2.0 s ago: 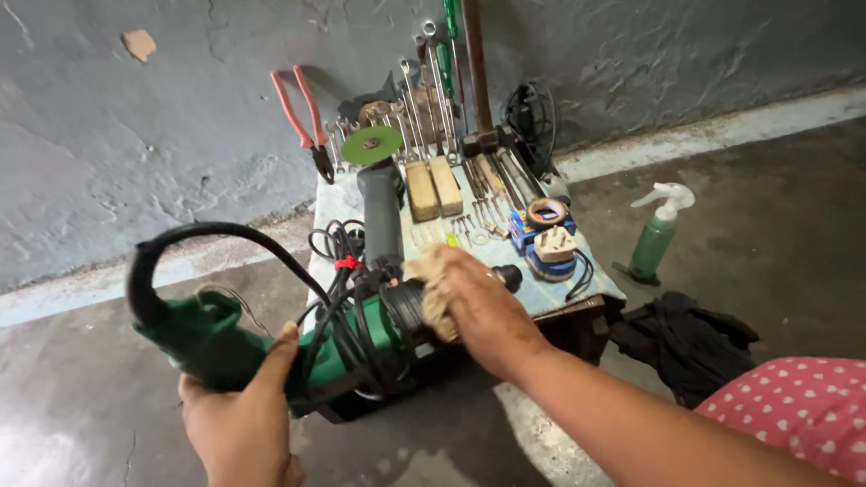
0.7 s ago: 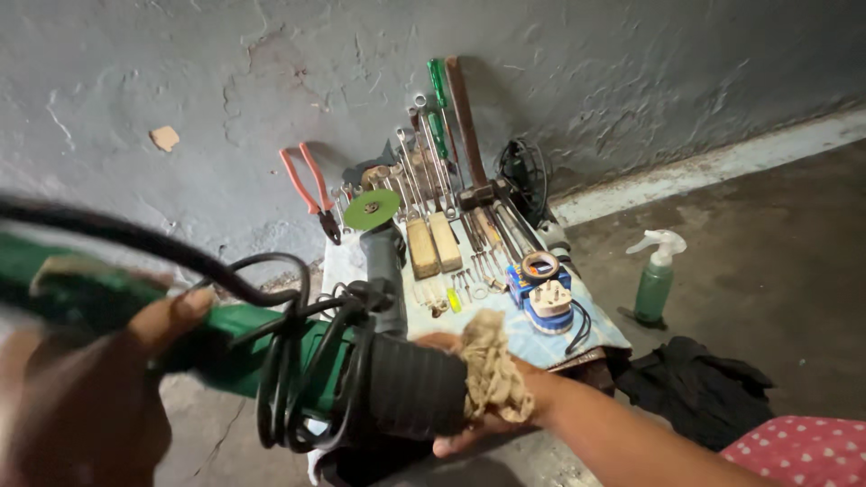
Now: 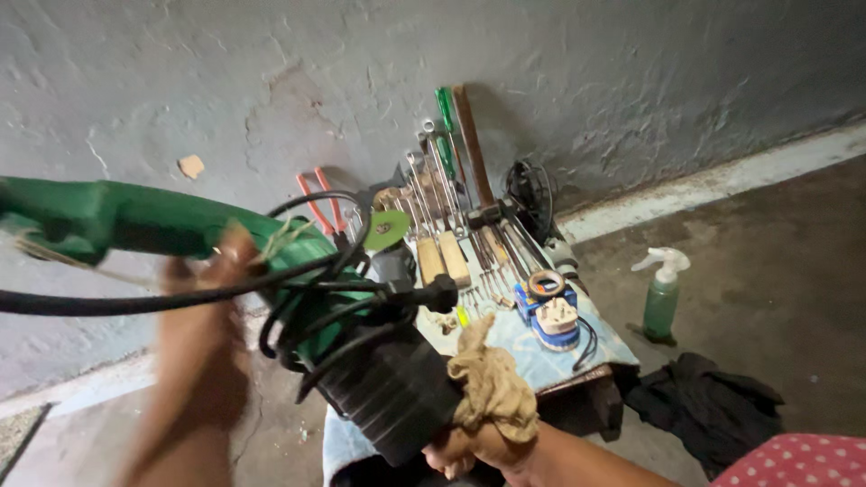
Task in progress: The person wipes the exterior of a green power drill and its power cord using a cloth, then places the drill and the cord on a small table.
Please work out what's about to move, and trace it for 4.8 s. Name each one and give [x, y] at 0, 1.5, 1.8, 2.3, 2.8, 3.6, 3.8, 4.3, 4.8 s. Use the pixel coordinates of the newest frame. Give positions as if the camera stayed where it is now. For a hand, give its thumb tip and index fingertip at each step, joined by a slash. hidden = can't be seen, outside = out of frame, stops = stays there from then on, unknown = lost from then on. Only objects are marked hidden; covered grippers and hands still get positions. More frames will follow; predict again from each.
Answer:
green power drill with black cord: [304, 298] [253, 385] [245, 393] [246, 386] [248, 381] [261, 370] [272, 364] [255, 334] [285, 310]
beige cloth rag: [490, 386] [458, 325] [415, 381] [444, 356] [456, 380] [397, 367] [410, 371] [408, 364] [424, 367]
left hand: [239, 242]/[212, 220] [281, 370]/[295, 359] [274, 380]/[295, 365] [337, 428]/[256, 369] [214, 379]/[274, 349] [245, 376]/[310, 334] [248, 378]/[304, 342] [249, 313]/[250, 320] [329, 308]/[296, 354]
right hand: [434, 453]/[433, 433] [406, 330]/[400, 334] [377, 403]/[375, 377] [392, 367]/[412, 354] [418, 369]/[403, 425] [399, 376]/[394, 319] [414, 355]/[386, 378] [408, 414]/[391, 353] [398, 449]/[406, 342]

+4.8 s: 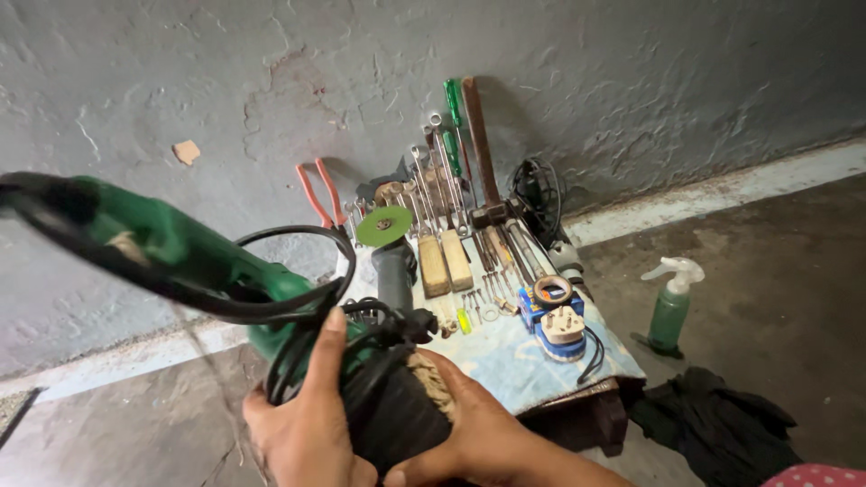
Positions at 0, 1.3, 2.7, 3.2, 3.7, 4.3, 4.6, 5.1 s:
green power drill with black cord: [284, 318] [344, 282] [412, 263] [470, 257] [454, 282] [440, 293] [433, 301] [423, 270]
beige cloth rag: [432, 383] hidden [503, 311] [559, 295] hidden hidden hidden [528, 305]
left hand: [331, 320]/[295, 365] [345, 360]/[371, 321] [469, 324]/[433, 286] [456, 334]/[421, 315] [386, 306]/[410, 303] [441, 320]/[457, 332] [387, 313]/[394, 304] [418, 306]/[424, 297]
right hand: [402, 474]/[413, 354] [493, 311]/[440, 357] [470, 388]/[441, 311] [494, 317]/[477, 289] [523, 274]/[463, 303] [530, 270]/[468, 307] [512, 300]/[457, 329] [510, 366]/[470, 279]

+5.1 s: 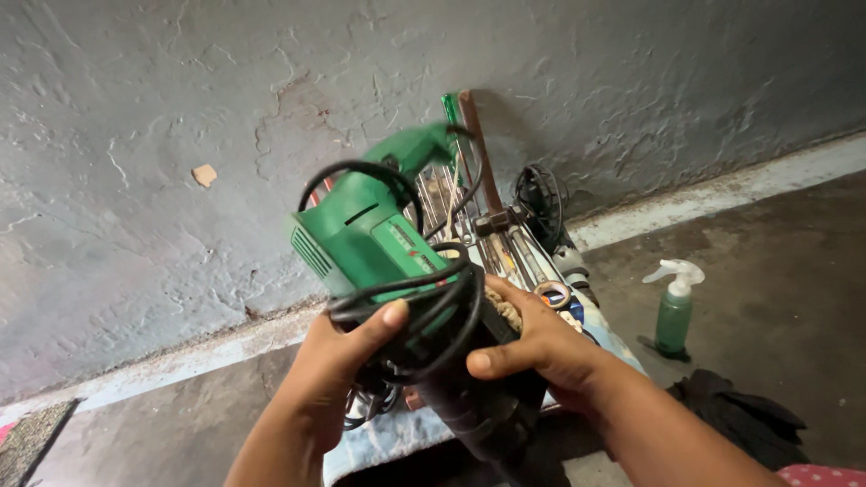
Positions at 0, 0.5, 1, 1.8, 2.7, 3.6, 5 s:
green power drill with black cord: [406, 277] [430, 244] [432, 260] [427, 291] [417, 312] [406, 287] [384, 268]
beige cloth rag: [503, 308] [502, 313] [507, 319] [344, 200] [333, 218] [377, 204] [380, 216]
left hand: [399, 311]/[411, 302] [438, 321]/[414, 254] [444, 320]/[412, 272] [433, 314]/[399, 268] [365, 300]/[405, 319] [422, 249]/[383, 221] [351, 230]/[363, 217]
right hand: [480, 365]/[454, 285] [463, 367]/[465, 261] [469, 370]/[474, 285] [302, 266]/[313, 208] [314, 273]/[324, 247] [405, 159]/[362, 185] [385, 254]/[379, 223]

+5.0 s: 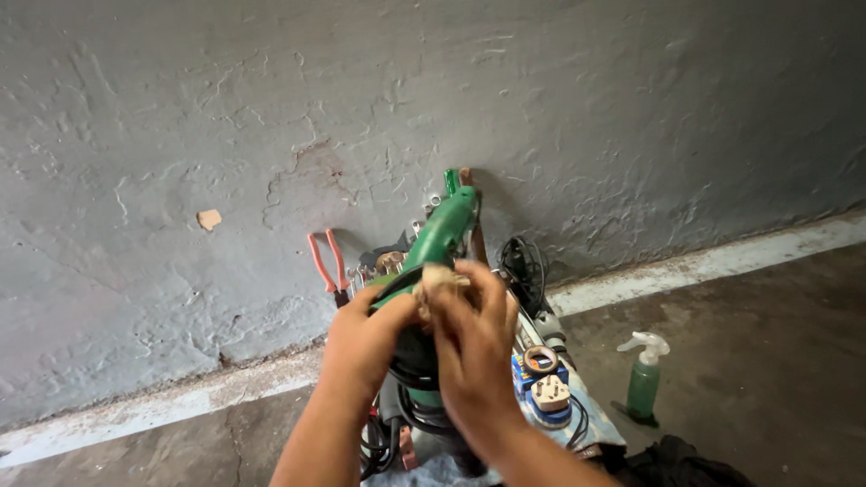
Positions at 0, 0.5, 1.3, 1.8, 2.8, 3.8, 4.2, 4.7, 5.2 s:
green power drill with black cord: [430, 331] [433, 313] [434, 314] [442, 329] [452, 333] [429, 340] [315, 349] [156, 343] [206, 349]
beige cloth rag: [437, 287] [466, 332] [463, 268] [477, 246] [493, 272] [487, 273] [367, 278] [172, 290] [213, 319]
left hand: [408, 297]/[409, 283] [412, 299]/[412, 291] [402, 307]/[407, 292] [408, 315]/[415, 299] [433, 315]/[384, 315] [400, 331]/[379, 313] [280, 350]/[276, 328] [148, 382]/[112, 360] [219, 384]/[181, 378]
right hand: [439, 320]/[435, 293] [463, 350]/[468, 339] [464, 305]/[464, 264] [436, 254]/[470, 236] [431, 291]/[439, 283] [433, 259]/[439, 268] [308, 274]/[324, 271] [108, 296]/[133, 294] [177, 335]/[186, 328]

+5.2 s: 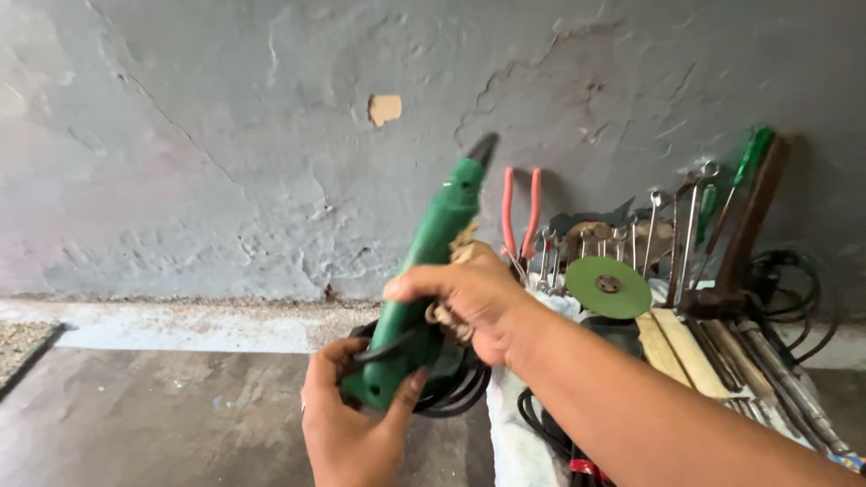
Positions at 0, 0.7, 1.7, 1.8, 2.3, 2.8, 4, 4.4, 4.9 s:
green power drill with black cord: [419, 318] [376, 332] [403, 339] [410, 333] [422, 324] [418, 329] [409, 313] stops
beige cloth rag: [457, 277] [360, 308] [440, 278] [467, 277] [488, 266] [482, 294] [519, 375] outside outside
left hand: [419, 376]/[360, 345] [372, 391]/[343, 360] [442, 395]/[400, 384] [438, 379]/[402, 380] [449, 360]/[402, 352] [437, 361]/[397, 341] [456, 405]/[432, 385] outside/[515, 452] outside
right hand: [397, 289]/[404, 276] [317, 348]/[343, 319] [421, 332]/[408, 297] [445, 319]/[438, 287] [467, 293]/[479, 265] [462, 285]/[485, 289] [486, 329]/[523, 389] [631, 415]/[634, 462] outside

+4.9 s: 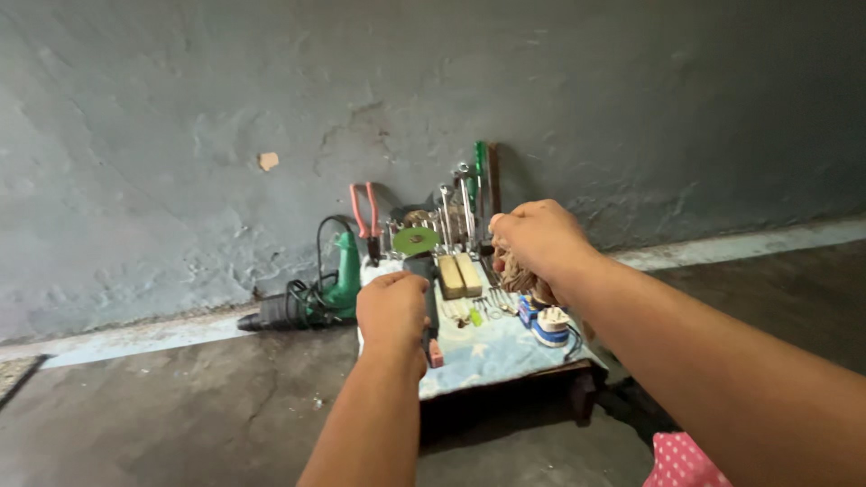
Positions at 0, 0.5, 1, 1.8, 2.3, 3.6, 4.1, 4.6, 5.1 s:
beige cloth rag: [518, 273] [504, 383] [479, 432] [559, 335] [579, 302] [590, 274] [594, 274] [598, 274] [602, 266]
left hand: [423, 285]/[422, 278] [371, 429]/[353, 428] outside [531, 313]/[520, 298] [563, 282]/[551, 279] [467, 268]/[464, 269] [468, 276]/[465, 275] stops
right hand: [497, 225]/[498, 244] [465, 331]/[469, 340] [438, 392]/[453, 406] [530, 288]/[518, 281] [569, 271]/[573, 264] [572, 238]/[577, 233] [577, 236]/[583, 232] [582, 236]/[588, 232] [588, 225]/[593, 222]

